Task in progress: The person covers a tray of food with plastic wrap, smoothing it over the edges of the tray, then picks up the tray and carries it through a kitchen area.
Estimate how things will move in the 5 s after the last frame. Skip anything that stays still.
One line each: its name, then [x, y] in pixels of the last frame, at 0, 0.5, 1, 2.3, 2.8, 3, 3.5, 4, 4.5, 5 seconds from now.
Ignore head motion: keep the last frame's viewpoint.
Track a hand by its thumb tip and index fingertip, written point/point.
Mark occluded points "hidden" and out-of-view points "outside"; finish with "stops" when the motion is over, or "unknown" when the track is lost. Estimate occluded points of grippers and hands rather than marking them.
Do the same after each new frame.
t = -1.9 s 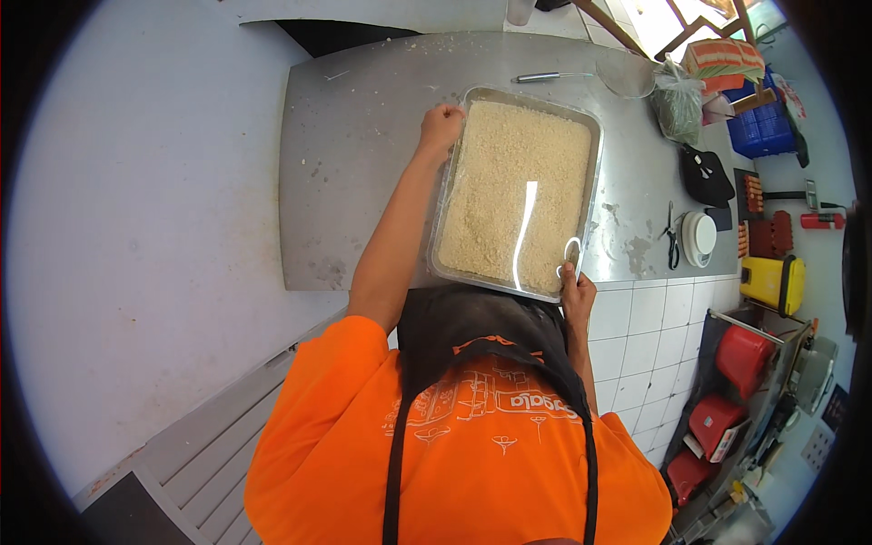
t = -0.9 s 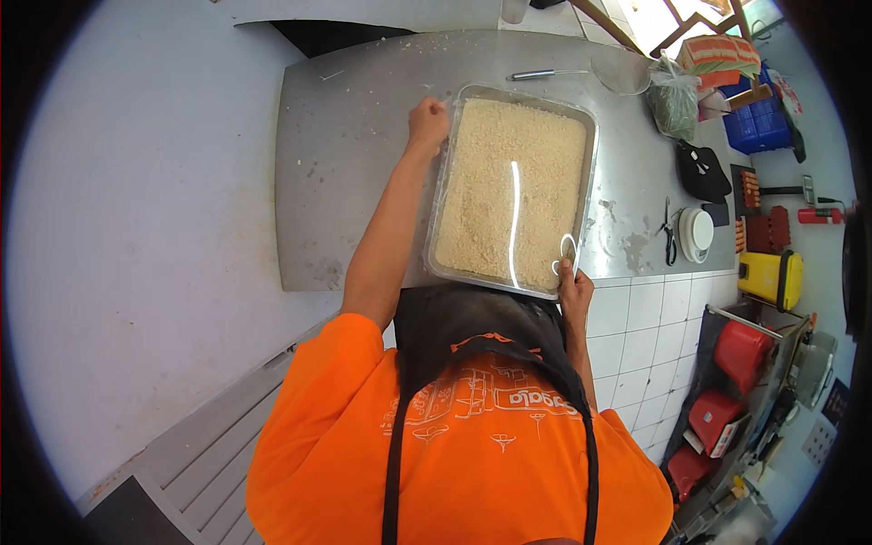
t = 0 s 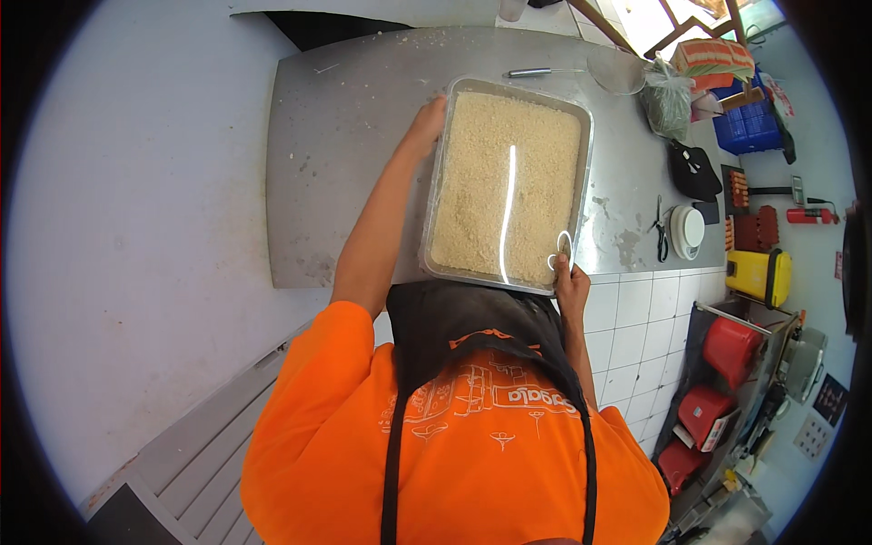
metal tray of breadcrumbs: [507, 184] [508, 185] [505, 185] [513, 183] [510, 185] [507, 187] [508, 189] [489, 191] [485, 213] [476, 262]
left hand: [443, 96]/[457, 112] [446, 94]/[456, 106] [447, 93]/[454, 106] [464, 89]/[478, 103] [453, 96]/[465, 111] [452, 97]/[462, 113] [454, 69]/[448, 74] [532, 86]/[512, 81] [517, 99]/[494, 99] [517, 157]/[494, 152]
right hand: [562, 256]/[555, 277] [551, 218]/[552, 207] [448, 177]/[445, 178] [440, 189]/[439, 182] [526, 166]/[531, 157] [594, 190]/[579, 191] [583, 205]/[558, 210] [590, 229]/[571, 228] [548, 251]/[539, 271] [525, 294]/[513, 300]

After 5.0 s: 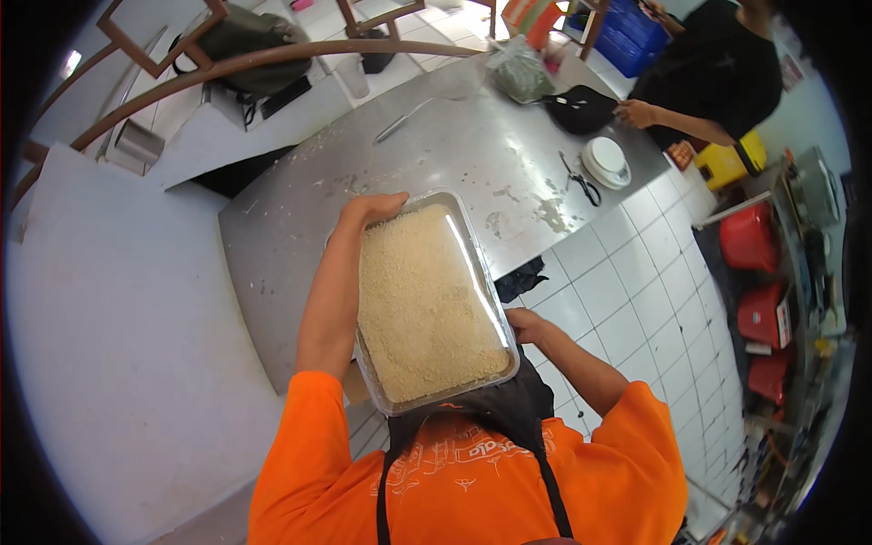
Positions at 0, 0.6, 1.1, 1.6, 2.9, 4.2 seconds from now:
metal tray of breadcrumbs: [426, 302] [436, 333] [421, 333] [467, 347] [515, 356] [432, 313]
roll of plastic wrap: hidden [497, 364] [470, 360] [486, 366] [581, 339] hidden
left hand: [411, 197]/[400, 204] [455, 222]/[438, 218] [478, 216]/[462, 222] [509, 246]/[487, 242] [570, 280]/[549, 269] [410, 219]/[406, 226]
right hand: [493, 312]/[486, 323] [495, 372]/[487, 350] [501, 356]/[487, 357] [505, 360]/[500, 359] [603, 336]/[591, 334] [444, 206]/[434, 220]

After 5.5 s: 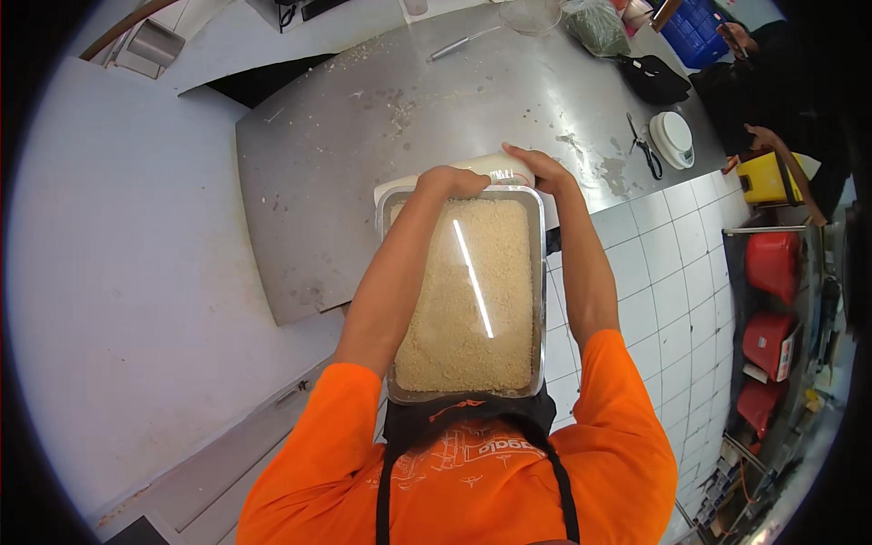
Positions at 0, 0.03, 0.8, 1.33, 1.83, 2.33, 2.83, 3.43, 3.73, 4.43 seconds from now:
metal tray of breadcrumbs: [466, 290] [465, 291] [467, 292] [476, 261] [479, 185] [468, 174] stops
roll of plastic wrap: [455, 174] [456, 175] [464, 164] [467, 137] [467, 137] [462, 84] [465, 85] [463, 121] [460, 173] [475, 257]
left hand: [488, 182]/[474, 182] [490, 185]/[476, 184] [495, 191]/[474, 199] [504, 164]/[480, 175] [499, 101]/[477, 114] [417, 84]/[406, 92] [397, 80]/[403, 93] [385, 116]/[393, 132] [377, 164]/[391, 175] [381, 265]/[404, 281]
right hand: [513, 147]/[504, 157] [510, 151]/[503, 161] [527, 160]/[522, 157] [542, 278]/[543, 267] [544, 208]/[551, 218] [540, 146]/[551, 150] [530, 84]/[536, 98] [537, 149]/[537, 148] [539, 199]/[541, 204] [579, 246]/[561, 253]

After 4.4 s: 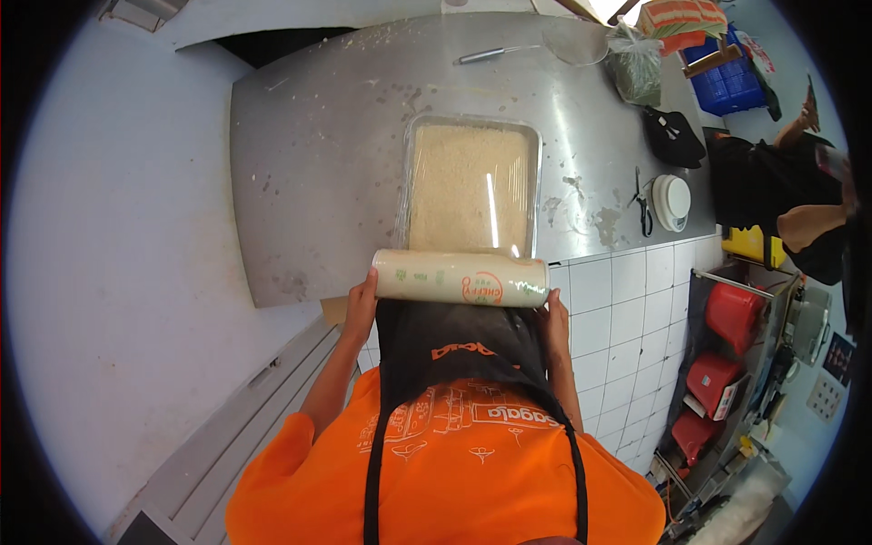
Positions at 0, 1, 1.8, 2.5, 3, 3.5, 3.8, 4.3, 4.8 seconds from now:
left hand: [372, 271]/[390, 286] [390, 149]/[408, 173] [395, 179]/[394, 189] [405, 179]/[411, 188] [401, 118]/[397, 132] [412, 148]/[422, 169] [423, 114]/[427, 121] [399, 117]/[401, 120] [406, 130]/[409, 123]
right hand: [557, 291]/[539, 287] [544, 290]/[536, 276] [542, 289]/[534, 276] [539, 288]/[532, 271] [542, 287]/[534, 273] [538, 285]/[528, 271] [551, 281]/[540, 264] [548, 280]/[538, 266] [527, 284]/[522, 267]

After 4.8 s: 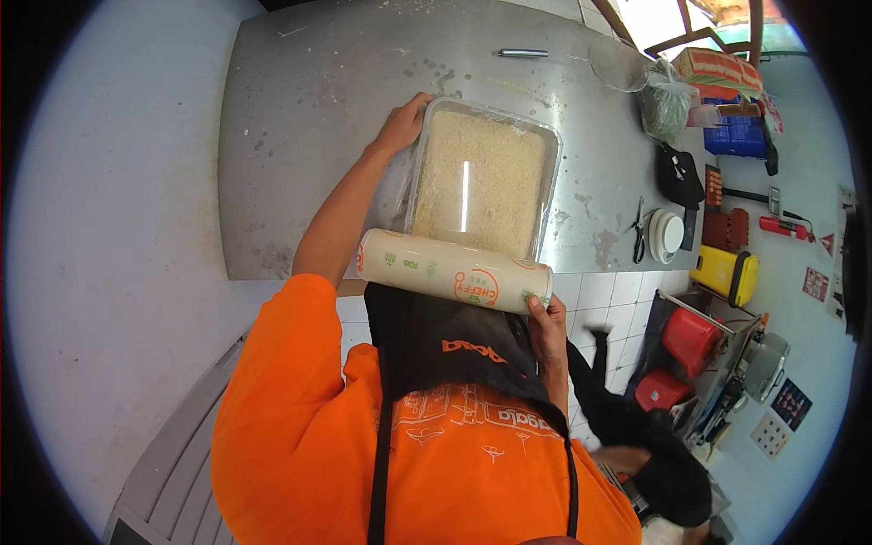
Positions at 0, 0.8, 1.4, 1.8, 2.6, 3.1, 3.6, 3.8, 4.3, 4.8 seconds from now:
metal tray of breadcrumbs: [481, 188] [482, 188] [482, 188] [482, 188] [473, 199] [477, 200] stops
roll of plastic wrap: [455, 271] [445, 269] [440, 271] [439, 273] [427, 292] [419, 301] [414, 304] [421, 307] [418, 298] [422, 299]
left hand: [427, 111]/[432, 103] [418, 146]/[417, 157] [412, 162]/[411, 155] [413, 173]/[415, 166] [418, 161]/[409, 167] [423, 159]/[414, 158] [422, 157]/[412, 153] [422, 157]/[413, 153] [401, 183]/[398, 192] [377, 290]/[366, 279]
right hand: [534, 298]/[528, 278] [517, 298]/[510, 283] [512, 301]/[502, 290] [505, 304]/[499, 290] [483, 339]/[485, 323] [474, 349]/[470, 336] [483, 342]/[475, 335] [479, 340]/[476, 332] [478, 309]/[477, 300] [482, 306]/[483, 294]

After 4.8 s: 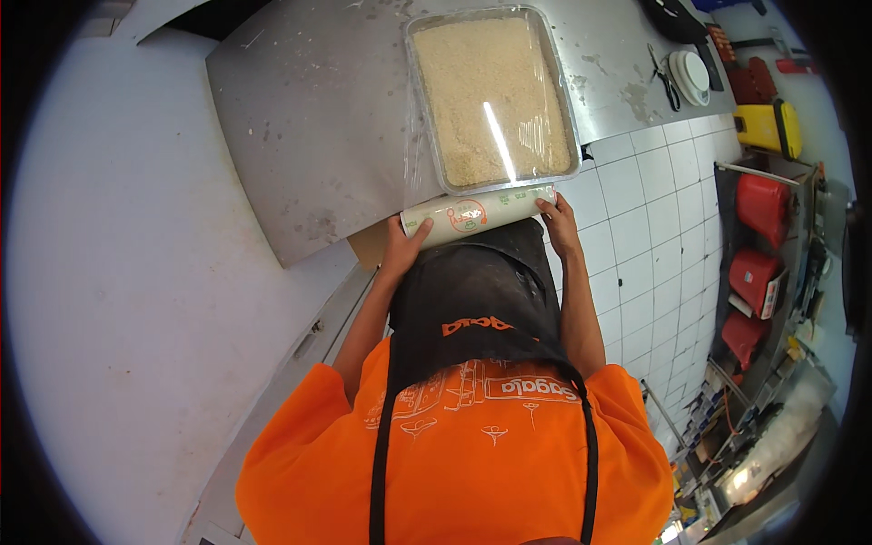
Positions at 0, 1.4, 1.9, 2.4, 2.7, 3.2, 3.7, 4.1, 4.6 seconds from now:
roll of plastic wrap: [478, 214] [497, 197] [500, 201] [490, 231] [469, 287] [278, 359] [256, 256] [258, 247] [260, 247]
left hand: [427, 219]/[415, 216] [453, 228]/[419, 211] [464, 235]/[435, 221] [461, 265]/[434, 254] [431, 326]/[398, 314] [279, 385]/[237, 357] [250, 272]/[228, 238] [244, 259]/[215, 246] [448, 152]/[443, 145]
right hand: [541, 200]/[538, 190] [426, 224]/[421, 210] [431, 221]/[427, 211] [433, 211]/[423, 204] [430, 218]/[433, 213] [421, 208]/[413, 197] [441, 212]/[429, 204] [496, 193]/[487, 192] [519, 176]/[512, 175]

